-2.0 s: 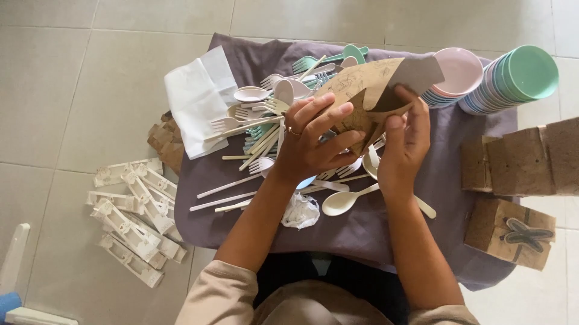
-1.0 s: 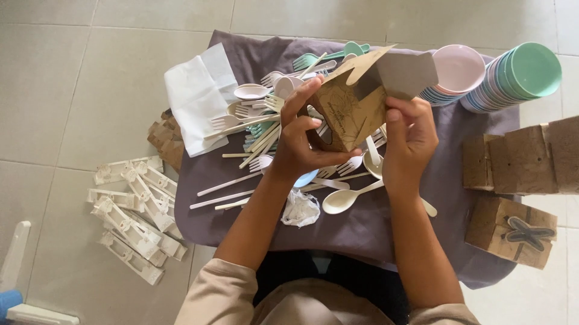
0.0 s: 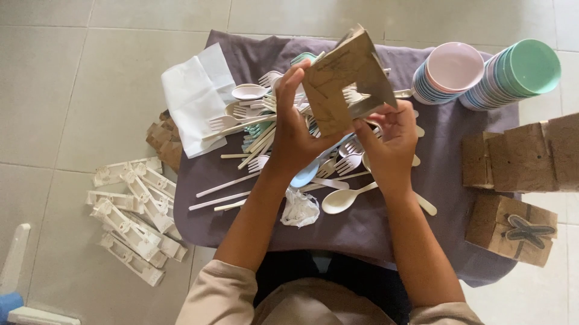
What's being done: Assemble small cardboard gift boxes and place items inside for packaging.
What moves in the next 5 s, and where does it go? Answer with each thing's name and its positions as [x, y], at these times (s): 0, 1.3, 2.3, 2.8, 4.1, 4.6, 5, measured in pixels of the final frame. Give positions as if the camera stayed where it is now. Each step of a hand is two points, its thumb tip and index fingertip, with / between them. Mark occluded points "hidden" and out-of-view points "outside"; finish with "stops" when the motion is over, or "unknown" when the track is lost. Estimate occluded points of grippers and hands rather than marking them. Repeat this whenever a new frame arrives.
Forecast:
brown cardboard gift box: [347, 81] [344, 95] [339, 94] [316, 97] [346, 86] [339, 88] [340, 89]
left hand: [353, 128]/[301, 72] [353, 127]/[332, 78] [358, 152]/[330, 84] [303, 146]/[287, 74] [341, 129]/[336, 117] [343, 132]/[332, 108] [350, 132]/[316, 93]
right hand: [357, 120]/[377, 113] [376, 108]/[368, 105] [361, 116]/[363, 103] [347, 134]/[337, 105] [368, 114]/[379, 99] [335, 128]/[388, 75] [345, 131]/[381, 98]

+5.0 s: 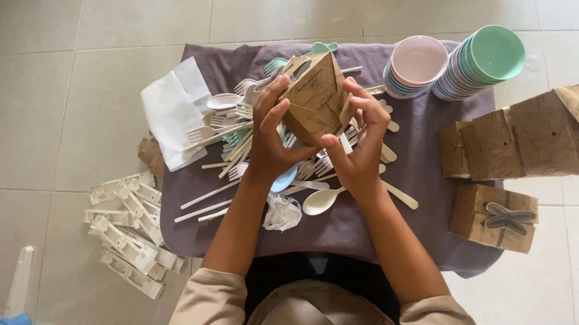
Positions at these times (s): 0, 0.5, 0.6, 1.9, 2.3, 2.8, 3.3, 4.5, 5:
brown cardboard gift box: [314, 96] [313, 96] [313, 96] [315, 100] [319, 99] [322, 93] [320, 88] [315, 73] [333, 83]
left hand: [332, 136]/[289, 103] [328, 133]/[291, 105] [327, 132]/[291, 106] [327, 140]/[301, 117] [331, 137]/[302, 113] [328, 132]/[295, 98] [326, 130]/[297, 103] [308, 120]/[291, 87] [319, 134]/[308, 112]
right hand: [322, 137]/[355, 101] [326, 134]/[335, 109] [325, 134]/[333, 109] [333, 120]/[351, 95] [336, 116]/[358, 92] [339, 113]/[363, 91] [340, 112]/[364, 93] [335, 114]/[356, 81] [350, 125]/[377, 83]

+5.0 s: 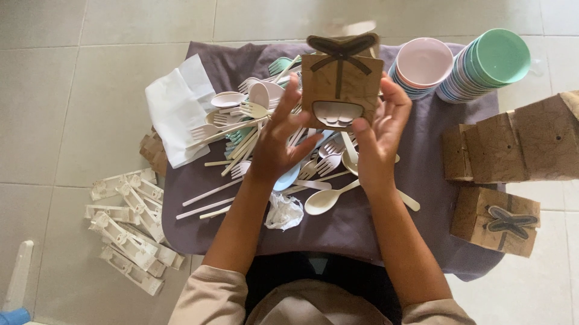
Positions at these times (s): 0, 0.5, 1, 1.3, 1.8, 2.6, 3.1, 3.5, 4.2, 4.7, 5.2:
brown cardboard gift box: [340, 83] [326, 85] [316, 103] [319, 106] [324, 98] [315, 101] [322, 120] [312, 134] [294, 111] [294, 100] [297, 102]
left hand: [324, 134]/[314, 112] [294, 127]/[293, 86] [289, 135]/[305, 119] [293, 131]/[298, 115] [296, 121]/[300, 94] [262, 99]/[253, 77] [267, 106]/[288, 80] [276, 97]/[316, 80] [247, 90]/[299, 84] [247, 89]/[300, 81] [252, 86]/[298, 77]
right hand: [356, 126]/[384, 85] [403, 115]/[360, 87] [348, 122]/[354, 96] [335, 121]/[356, 93] [361, 106]/[369, 99] [380, 106]/[385, 104] [379, 102]/[384, 95] [347, 112]/[351, 101] [325, 133]/[325, 107] [308, 132]/[311, 129] [328, 133]/[324, 114]

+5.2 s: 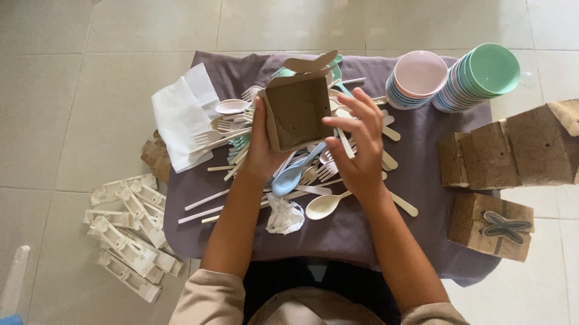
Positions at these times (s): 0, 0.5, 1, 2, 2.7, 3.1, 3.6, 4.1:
brown cardboard gift box: [298, 110] [320, 122] [319, 143] [316, 119] [317, 117] [307, 110] [299, 97] [307, 106]
small pink bowl: [421, 72] [421, 72] [421, 72] [422, 71] [423, 74] [334, 105] [299, 105] [301, 111]
left hand: [255, 94]/[299, 86] [286, 108]/[317, 110] [296, 125]/[319, 132] [278, 106]/[314, 104] [283, 105]/[313, 93] [277, 102]/[315, 96] [251, 90]/[299, 89] [265, 97]/[311, 95]
right hand: [329, 139]/[324, 121] [346, 127]/[353, 95] [338, 123]/[338, 120] [411, 108]/[400, 89] [410, 97]/[409, 103] [347, 129]/[330, 130] [361, 120]/[360, 94] [309, 144]/[316, 116]

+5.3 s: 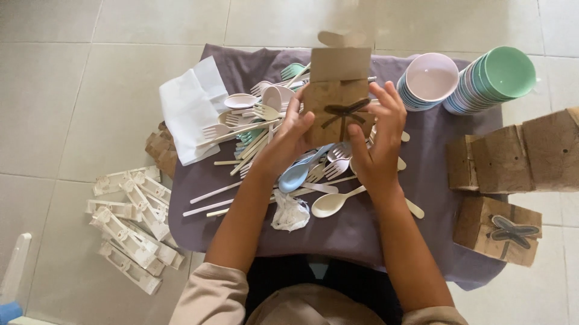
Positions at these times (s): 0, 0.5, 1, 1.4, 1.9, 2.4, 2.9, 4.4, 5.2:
brown cardboard gift box: [338, 104] [338, 101] [368, 102] [364, 102] [358, 109] [341, 118] [340, 123] [332, 120] [332, 124]
left hand: [315, 118]/[312, 83] [321, 129]/[310, 73] [340, 140]/[330, 91] [340, 135]/[331, 93] [344, 136]/[341, 98] [336, 127]/[335, 100] [341, 127]/[338, 108] [326, 113]/[322, 109] [328, 114]/[322, 112]
right hand: [352, 128]/[361, 105] [361, 137]/[397, 81] [370, 115]/[399, 90] [361, 117]/[386, 98] [370, 119]/[384, 98] [362, 114]/[367, 109] [362, 116]/[365, 105] [352, 117]/[348, 117] [350, 119]/[349, 124]

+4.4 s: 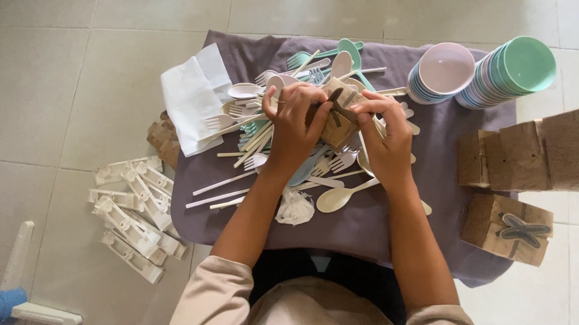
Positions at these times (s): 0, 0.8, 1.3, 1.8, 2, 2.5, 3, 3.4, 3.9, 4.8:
left hand: [332, 105]/[328, 101] [335, 106]/[329, 103] [335, 105]/[313, 105] [342, 111]/[325, 114] [339, 111]/[326, 115] [333, 112]/[328, 118] [337, 110]/[334, 114] [344, 114]/[337, 113] [343, 115]/[338, 112] [342, 118]/[335, 116]
right hand: [360, 110]/[356, 110] [357, 112]/[356, 116] [356, 113]/[355, 118] [350, 117]/[349, 120] [358, 112]/[361, 105] [354, 114]/[358, 120] [354, 113]/[360, 122] [349, 113]/[357, 115] [351, 115]/[358, 114] [347, 119]/[355, 117]

